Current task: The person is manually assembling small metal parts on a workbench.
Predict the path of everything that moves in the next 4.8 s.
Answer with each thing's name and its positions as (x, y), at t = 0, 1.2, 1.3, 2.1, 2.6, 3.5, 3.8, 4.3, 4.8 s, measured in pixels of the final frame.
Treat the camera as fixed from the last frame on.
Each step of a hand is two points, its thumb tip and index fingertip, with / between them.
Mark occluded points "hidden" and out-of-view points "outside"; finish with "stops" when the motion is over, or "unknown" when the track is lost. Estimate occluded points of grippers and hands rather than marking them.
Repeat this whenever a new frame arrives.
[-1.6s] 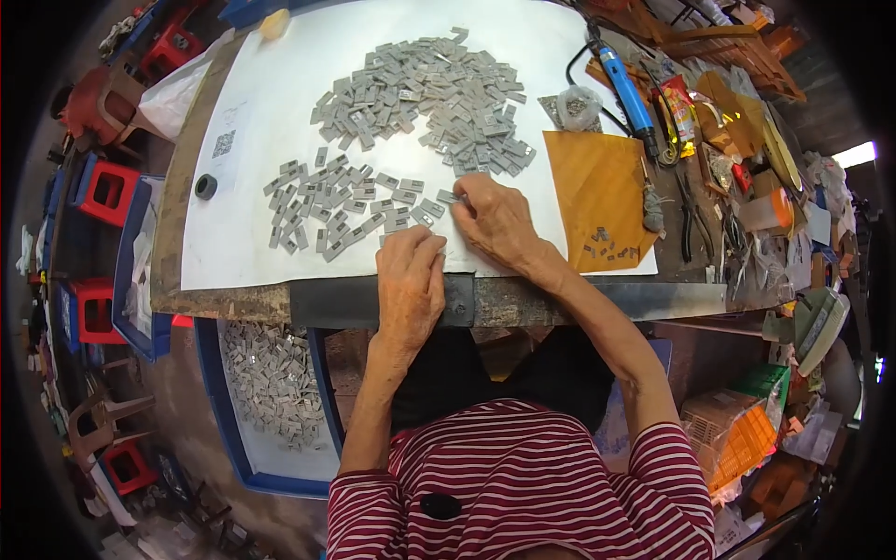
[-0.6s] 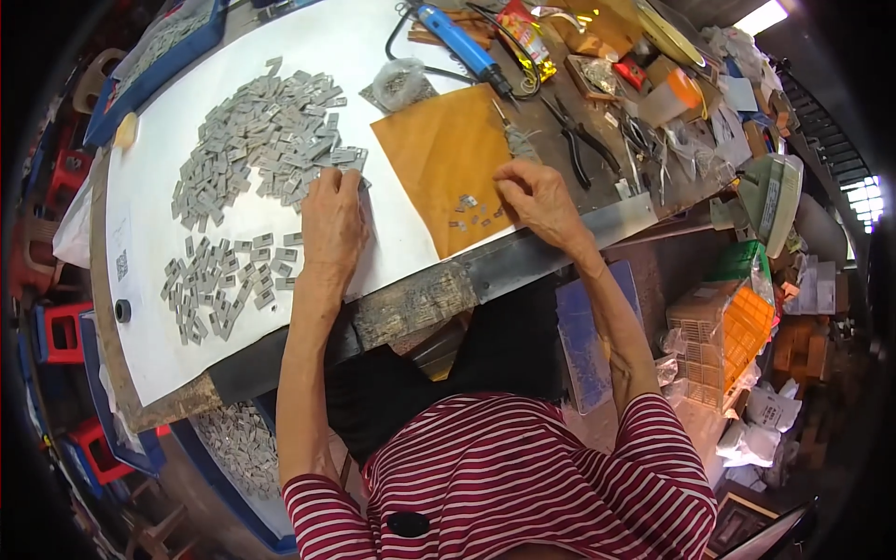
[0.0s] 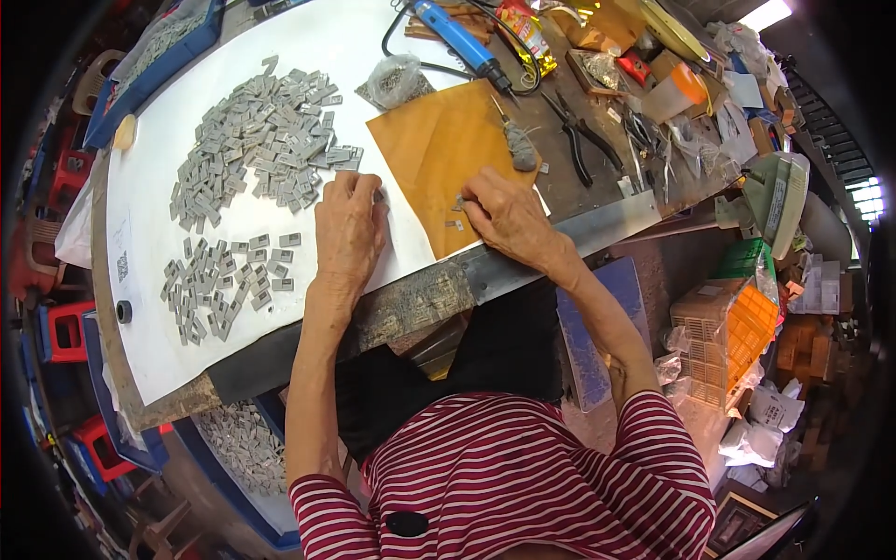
tiny metal clip: hidden (457, 197) (455, 199) (423, 222) (412, 226) (415, 229) (428, 221) (459, 197) (455, 201)
left hand: (375, 207)/(379, 188) (405, 216)/(405, 206) (411, 215)/(412, 209) (414, 219)/(420, 229) (401, 224)/(408, 233) (412, 242)/(411, 248) (408, 242)/(410, 247) (413, 244)/(415, 250) (417, 242)/(419, 241)
right hand: (472, 204)/(472, 196) (467, 203)/(472, 205) (465, 205)/(471, 205) (439, 230)/(438, 221) (421, 231)/(422, 231) (422, 221)/(425, 229) (433, 211)/(436, 223) (465, 193)/(467, 207) (462, 193)/(463, 204)

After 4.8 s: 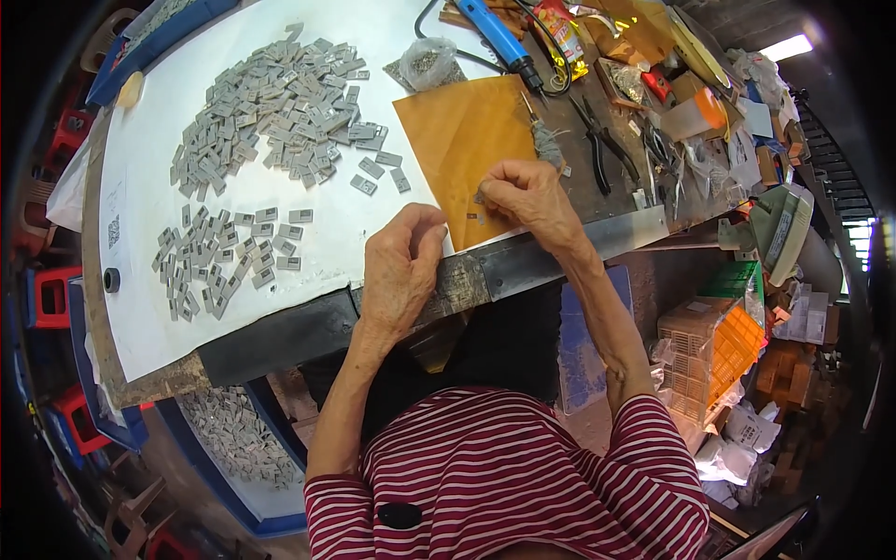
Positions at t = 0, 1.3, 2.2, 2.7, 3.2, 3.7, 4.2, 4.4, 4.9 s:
grey rectangular metal plate: (400, 181) (400, 181) (409, 184) (434, 205) (437, 242) (445, 255) (445, 259) (442, 257) (411, 255)
tiny metal clip: (479, 193) (430, 226) (459, 209) (466, 212) (453, 221) (451, 245) (450, 249) (445, 245) (418, 245)
left hand: (438, 231)/(440, 230) (423, 228)/(425, 231) (391, 200)/(407, 184) (431, 214)/(428, 203) (423, 230)/(438, 230) (436, 237)/(441, 247) (437, 238)/(445, 251) (435, 238)/(442, 249) (410, 262)/(407, 238)
right hand: (487, 186)/(486, 198) (436, 224)/(435, 226) (468, 203)/(464, 207) (477, 204)/(474, 206) (461, 221)/(459, 215) (460, 250)/(459, 237) (455, 258)/(458, 243) (452, 253)/(454, 241) (429, 245)/(426, 238)

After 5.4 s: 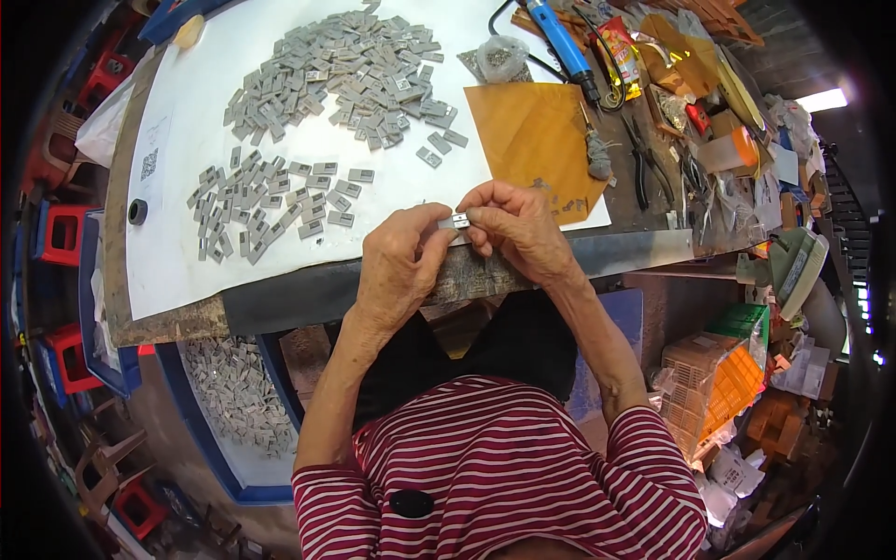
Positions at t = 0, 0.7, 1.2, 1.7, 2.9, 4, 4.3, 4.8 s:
grey rectangular metal plate: (454, 221) (408, 221) (394, 220) (374, 205) stops
grey rectangular metal plate: (428, 157) (428, 157) (428, 157) (428, 157) (429, 161) (457, 183) (474, 199) (479, 218)
tiny metal clip: hidden hidden hidden hidden hidden (549, 186) (538, 183) (520, 181)
left hand: (447, 233)/(442, 213) (404, 234)/(403, 216) (391, 232)/(389, 215) (365, 214)/(365, 198) (418, 173)/(418, 148) (444, 193)/(450, 179) (467, 206)/(470, 186) (475, 225)/(476, 207)
right hand: (474, 211)/(463, 208) (429, 212)/(419, 210) (415, 225)/(410, 209) (388, 211)/(386, 194) (553, 191)/(556, 188) (552, 183)/(555, 180) (546, 185)/(541, 179) (531, 182)/(522, 183)

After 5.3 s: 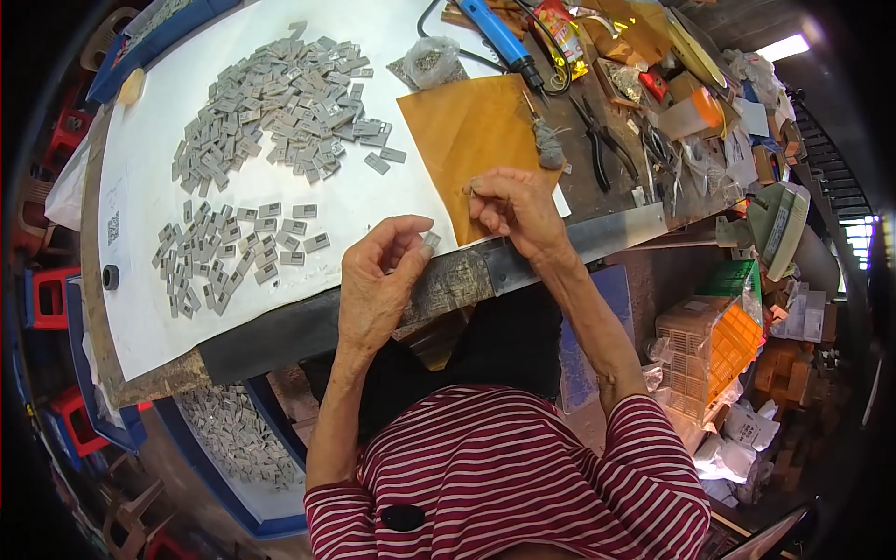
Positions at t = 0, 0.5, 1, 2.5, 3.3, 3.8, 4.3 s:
tiny metal clip: (468, 190) (460, 191) (460, 201) (438, 223) (437, 229) (429, 242) (427, 243)
right hand: (478, 183)/(470, 191) (470, 189)/(460, 191) (463, 203)/(452, 195) (443, 220)/(441, 216) (443, 228)/(440, 225) (433, 246)/(435, 239) (432, 249)/(431, 237)

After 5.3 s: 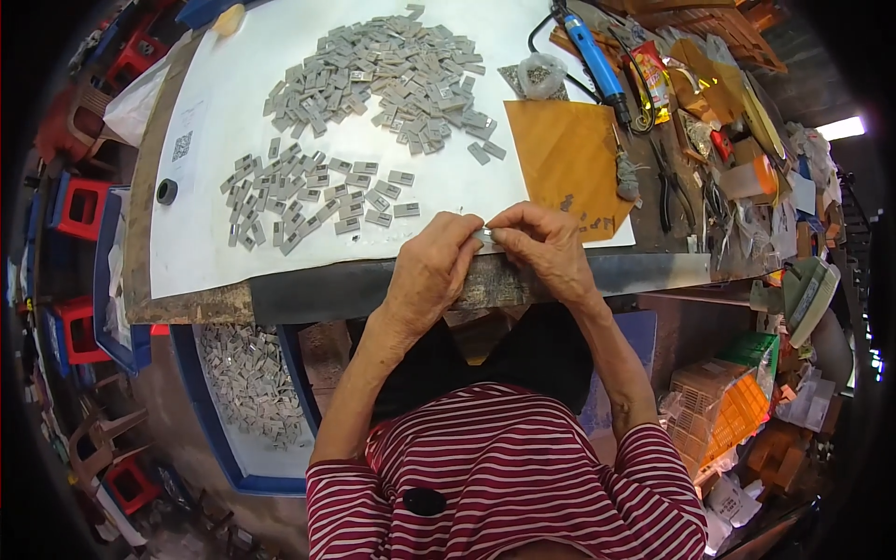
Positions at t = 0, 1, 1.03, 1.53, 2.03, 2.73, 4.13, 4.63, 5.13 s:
grey rectangular metal plate: (483, 235) (420, 197) (418, 197) (417, 197) (412, 202) (405, 211) stops
grey rectangular metal plate: (479, 154) (479, 154) (479, 154) (473, 148) (472, 176) (489, 217) (518, 222) hidden hidden
tiny metal clip: hidden hidden hidden hidden hidden hidden (563, 197) (537, 214) (528, 223)
left hand: (472, 244)/(478, 225) (410, 203)/(414, 187) (407, 202)/(411, 185) (410, 200)/(414, 181) (441, 205)/(448, 186) (483, 227)/(481, 203) (504, 224)/(516, 221) (523, 214)/(526, 217) (521, 214)/(527, 226)
right hand: (497, 236)/(493, 229) (435, 206)/(434, 191) (433, 206)/(431, 191) (480, 158)/(480, 146) (474, 182)/(478, 169) (495, 207)/(493, 206) (566, 205)/(570, 204) (542, 218)/(543, 225) (541, 233)/(545, 224)

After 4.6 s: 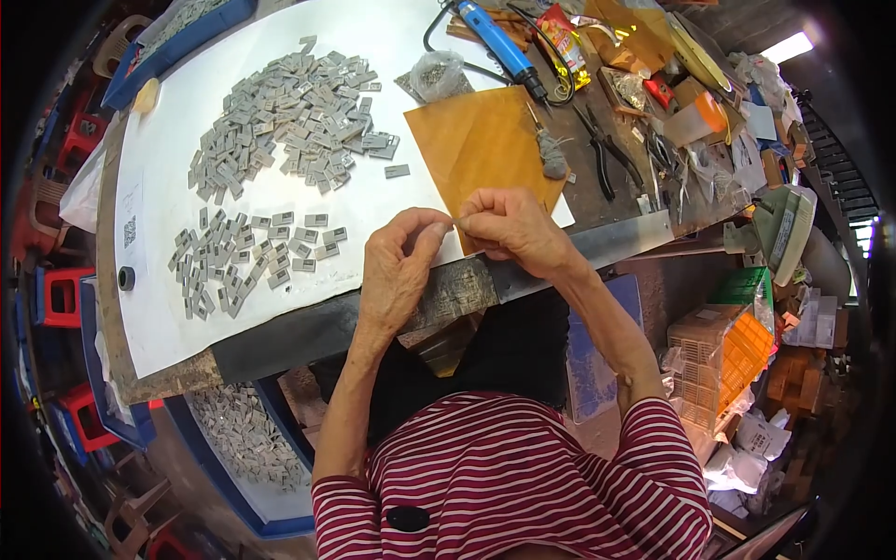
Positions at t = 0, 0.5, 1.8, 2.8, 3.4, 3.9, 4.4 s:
tiny metal clip: (456, 221) (446, 234) (444, 242) (453, 243) (455, 250) (451, 254) hidden
left hand: (440, 226)/(446, 226) (435, 228)/(447, 237) (436, 238)/(441, 253) (429, 255)/(436, 243) (433, 261)/(443, 250) (435, 260)/(446, 252) (432, 268)/(429, 248)
right hand: (462, 224)/(465, 230) (464, 239)/(463, 231) (454, 240)/(454, 253) (460, 237)/(463, 249) (460, 248)/(467, 256) (454, 251)/(459, 258) (444, 245)/(445, 253)

